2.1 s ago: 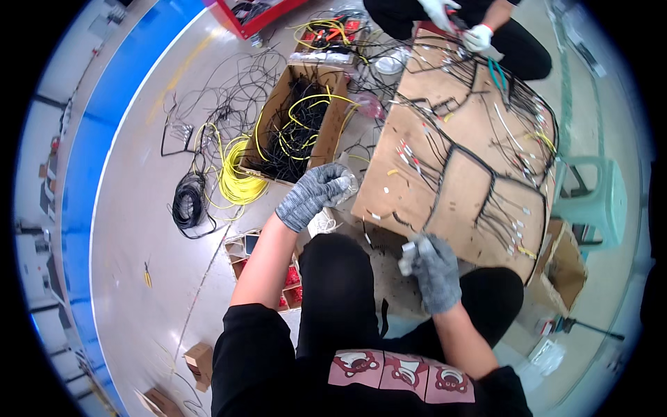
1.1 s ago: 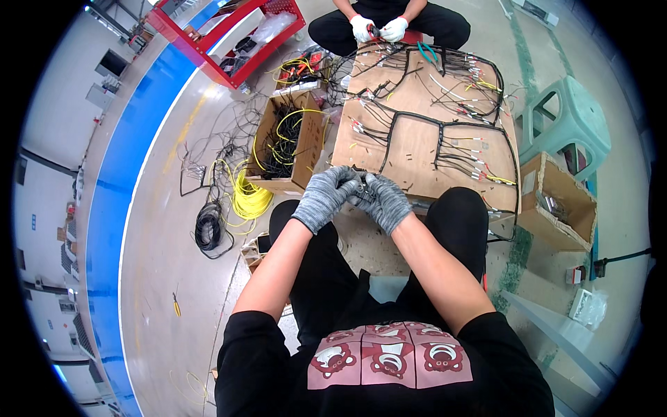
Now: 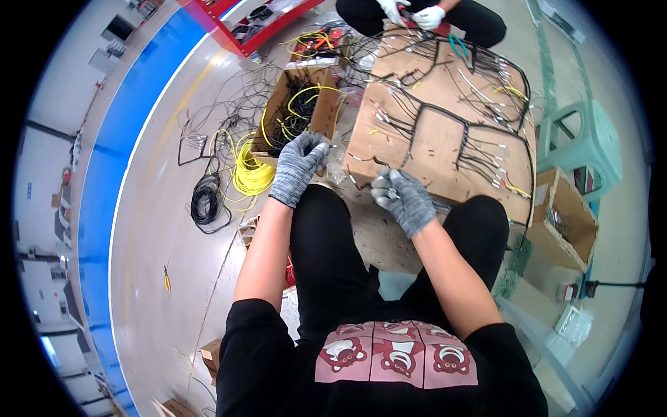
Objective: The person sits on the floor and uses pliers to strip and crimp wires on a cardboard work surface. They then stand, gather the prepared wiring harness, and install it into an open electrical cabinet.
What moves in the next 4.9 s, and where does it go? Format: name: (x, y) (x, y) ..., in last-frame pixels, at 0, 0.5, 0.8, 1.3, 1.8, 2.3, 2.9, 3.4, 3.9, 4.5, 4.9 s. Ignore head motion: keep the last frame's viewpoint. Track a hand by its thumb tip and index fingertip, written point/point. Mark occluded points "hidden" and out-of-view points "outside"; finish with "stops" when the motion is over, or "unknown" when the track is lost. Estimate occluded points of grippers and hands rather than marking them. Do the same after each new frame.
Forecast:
bunch of metal ring terminals: (392, 193) (402, 198) (397, 195) (402, 193) (424, 188) (412, 177) stops
left hand: (326, 145)/(327, 143) (324, 149)/(322, 146) (308, 132)/(310, 129) (385, 180)/(387, 165) (391, 175)/(395, 168) (392, 175)/(394, 172) stops
right hand: (394, 171)/(382, 172) (404, 175)/(392, 178) (396, 173)/(386, 176) (403, 177)/(391, 173) (437, 187)/(429, 175) (417, 162)/(412, 159) (417, 161)/(413, 159) (422, 157)/(414, 158) (419, 159)/(409, 156) stops

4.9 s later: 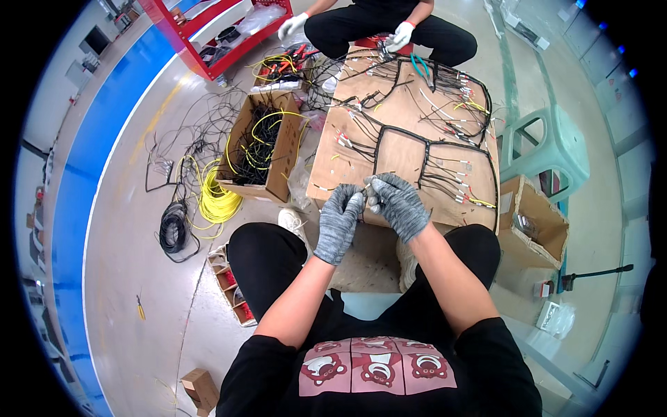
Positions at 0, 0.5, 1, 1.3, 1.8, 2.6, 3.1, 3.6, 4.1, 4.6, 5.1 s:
red-handled crimping pliers: hidden hidden hidden hidden hidden (448, 278) (440, 282) (444, 287) (460, 283) (480, 157) (365, 185)
bunch of metal ring terminals: (372, 198) hidden hidden hidden (392, 172) stops
black wire lead: (364, 189) (361, 190) (354, 191) (350, 198) (349, 197) (330, 195) (319, 194) (323, 187) (332, 198) (337, 186) (334, 187)
left hand: (360, 197)/(361, 193) (359, 195)/(360, 194) (353, 190)/(354, 193) (348, 198)/(348, 197) (346, 196)/(349, 197) (325, 185)/(324, 198) (318, 195)/(318, 198) (324, 189)/(321, 191) (331, 185)/(331, 191) (333, 184)/(337, 185) (330, 183)/(333, 183)
right hand: (377, 183)/(369, 181) (367, 187)/(364, 188) (373, 180)/(370, 180) (397, 170)/(391, 167) (414, 166)/(407, 156) (439, 285)/(447, 281) (424, 294)/(451, 295) (432, 301)/(451, 298) (446, 287)/(451, 286) (464, 179)/(466, 158) (393, 212)/(390, 173)

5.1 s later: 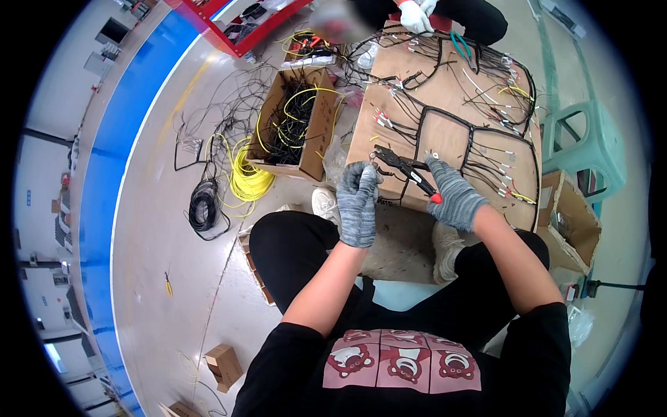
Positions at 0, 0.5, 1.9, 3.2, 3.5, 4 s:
red-handled crimping pliers: (406, 170) (411, 174) (422, 178) (428, 181) (431, 179) (430, 188)
black wire lead: (374, 173) (373, 173) (379, 179) (387, 178) stops
left hand: (370, 168)/(373, 168) (374, 172)/(376, 169) (380, 175)/(380, 174) (388, 174)/(390, 175) stops
right hand: (434, 201)/(433, 158) (440, 202)/(438, 156) (441, 195)/(430, 164) (446, 200)/(442, 164) (438, 194)/(443, 174) (446, 202)/(438, 182)

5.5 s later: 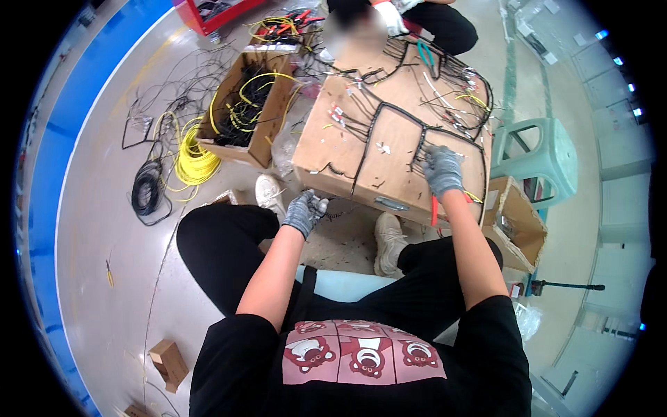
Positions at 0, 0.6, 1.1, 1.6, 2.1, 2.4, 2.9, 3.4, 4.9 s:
red-handled crimping pliers: (435, 188) (443, 180) (443, 180) (443, 180) (443, 180) (443, 180) (443, 180) (443, 180) (404, 170)
black wire lead: (324, 214) (328, 211) (347, 178) (359, 178) (357, 179) (358, 178) (352, 171) (362, 180) (339, 168)
left hand: (310, 190)/(313, 194) (323, 191)/(323, 188) (342, 178)/(345, 173) (355, 180)/(357, 172) (353, 182)/(353, 176) (355, 181)/(353, 163) (352, 181)/(355, 166) (360, 187)/(368, 171) (335, 170)/(337, 150)
right hand: (426, 162)/(430, 151) (383, 144)/(385, 137) (377, 162)/(376, 158) (370, 167)/(371, 158) (367, 171)/(366, 164) (365, 168)/(368, 161) (358, 175)/(363, 160) (364, 179)/(375, 169) (416, 198)/(417, 171)

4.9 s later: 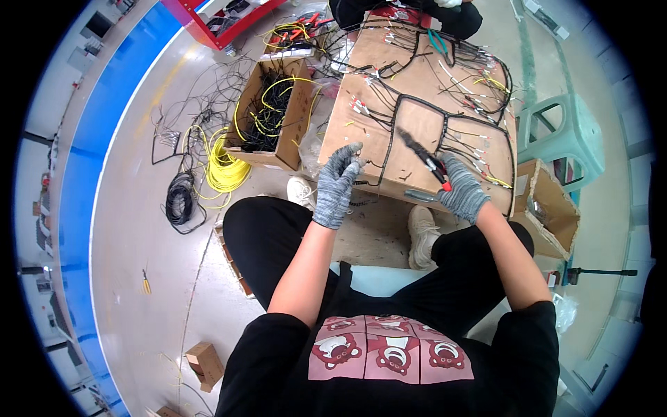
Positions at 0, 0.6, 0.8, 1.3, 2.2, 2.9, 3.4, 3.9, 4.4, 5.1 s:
red-handled crimping pliers: (427, 160) (389, 173) (388, 173) (385, 174) (385, 171) (387, 172) (390, 169) (395, 165) (394, 169) (396, 163)
black wire lead: (362, 163) (353, 175) (354, 175) (351, 175) (352, 169) (355, 171) (358, 174) (364, 171) (364, 173) (365, 168)
left hand: (358, 165)/(358, 146) (353, 169)/(356, 152) (354, 169)/(358, 152) (355, 171)/(359, 154) (358, 164)/(358, 149) (356, 166)/(359, 150) (364, 166)/(367, 151) (367, 163)/(375, 152) (366, 163)/(374, 154) (364, 159)/(371, 148)
right hand: (442, 187)/(441, 159) (422, 195)/(415, 154) (421, 195)/(414, 153) (417, 192)/(408, 153) (416, 193)/(410, 159) (417, 189)/(408, 167) (410, 183)/(407, 151) (423, 176)/(414, 147) (421, 181)/(417, 159) (422, 178)/(416, 147)

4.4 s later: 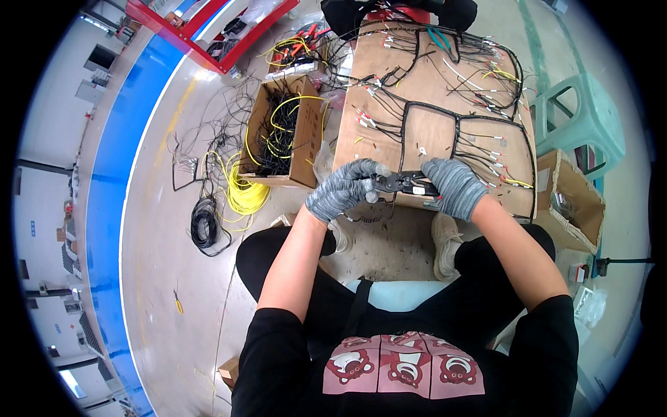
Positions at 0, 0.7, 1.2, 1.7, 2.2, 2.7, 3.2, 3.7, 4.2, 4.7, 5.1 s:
red-handled crimping pliers: (406, 183) (409, 179) (407, 182) (412, 179) (414, 182) (435, 180) (479, 153) (470, 149) stops
black wire lead: (374, 194) (374, 188) (373, 189) (377, 182) (360, 176) hidden hidden hidden hidden hidden hidden
black wire lead with white sleeve: hidden hidden hidden hidden (373, 189) (369, 173) (383, 182) (376, 181) (379, 177) (396, 161) (397, 157)
left hand: (374, 185)/(383, 172) (372, 180)/(379, 167) (373, 181)/(380, 166) (381, 176)/(385, 156) (341, 179)/(335, 171) (356, 167)/(355, 161) (379, 170)/(377, 166) (371, 165)/(370, 165) (373, 161)/(374, 159) (391, 161)/(391, 159) (393, 161)/(394, 158)
right hand: (436, 193)/(429, 170) (437, 190)/(427, 158) (432, 193)/(422, 172) (437, 187)/(430, 169) (436, 199)/(433, 172) (453, 193)/(445, 165) (443, 152)/(444, 136) (430, 156)/(432, 151) (430, 157)/(430, 149) (401, 143)/(399, 144) (401, 144)/(397, 144)

